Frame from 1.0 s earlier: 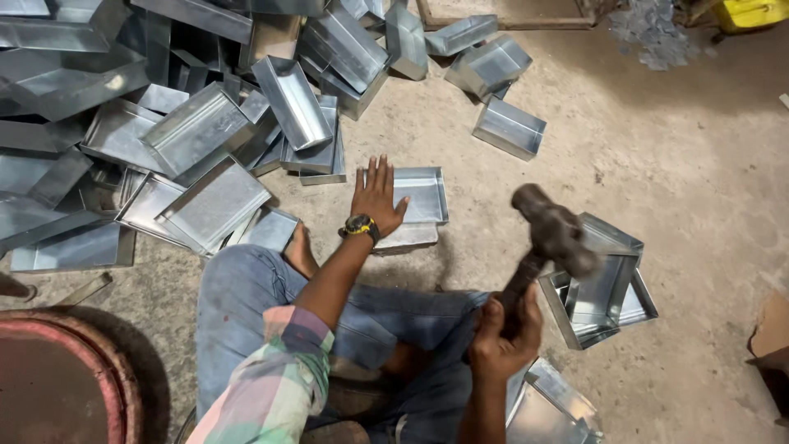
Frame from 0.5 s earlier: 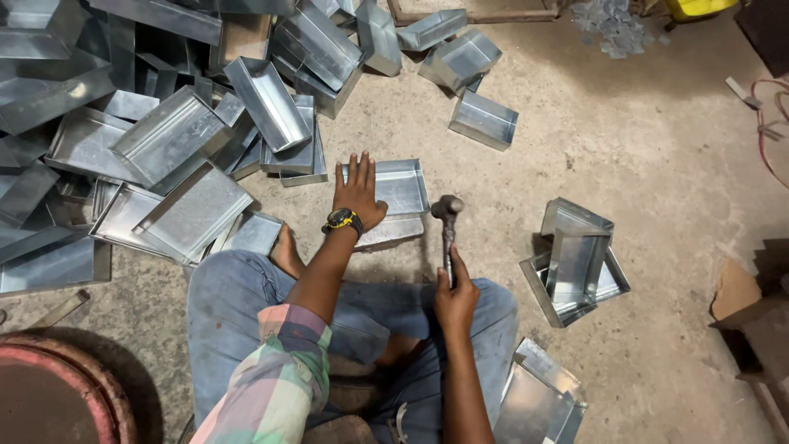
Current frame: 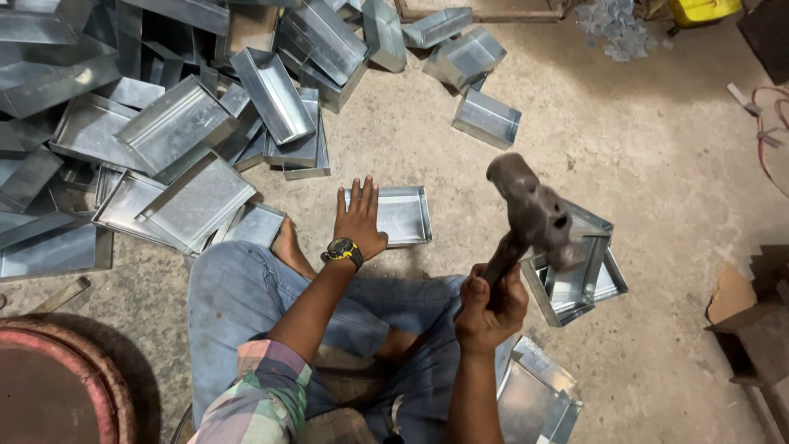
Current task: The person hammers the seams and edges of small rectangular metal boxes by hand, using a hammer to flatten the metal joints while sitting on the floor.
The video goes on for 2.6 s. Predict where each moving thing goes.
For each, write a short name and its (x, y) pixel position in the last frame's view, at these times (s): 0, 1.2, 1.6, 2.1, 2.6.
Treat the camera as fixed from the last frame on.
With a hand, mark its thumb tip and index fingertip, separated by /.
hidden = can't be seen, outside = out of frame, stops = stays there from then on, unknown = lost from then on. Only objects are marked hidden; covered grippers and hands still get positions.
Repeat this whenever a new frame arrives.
ball-peen hammer: (518, 241) (470, 231) (480, 225) (440, 214) (459, 212)
shallow rectangular metal tray: (386, 216) (391, 219) (391, 198) (380, 183) (385, 192)
left hand: (379, 233)/(372, 183) (372, 195)/(370, 181) (404, 213)/(393, 169) (393, 207)/(371, 157) (395, 213)/(378, 163)
right hand: (477, 278)/(492, 272) (458, 270)/(474, 248) (467, 268)/(486, 245) (443, 249)/(453, 226) (448, 251)/(462, 233)

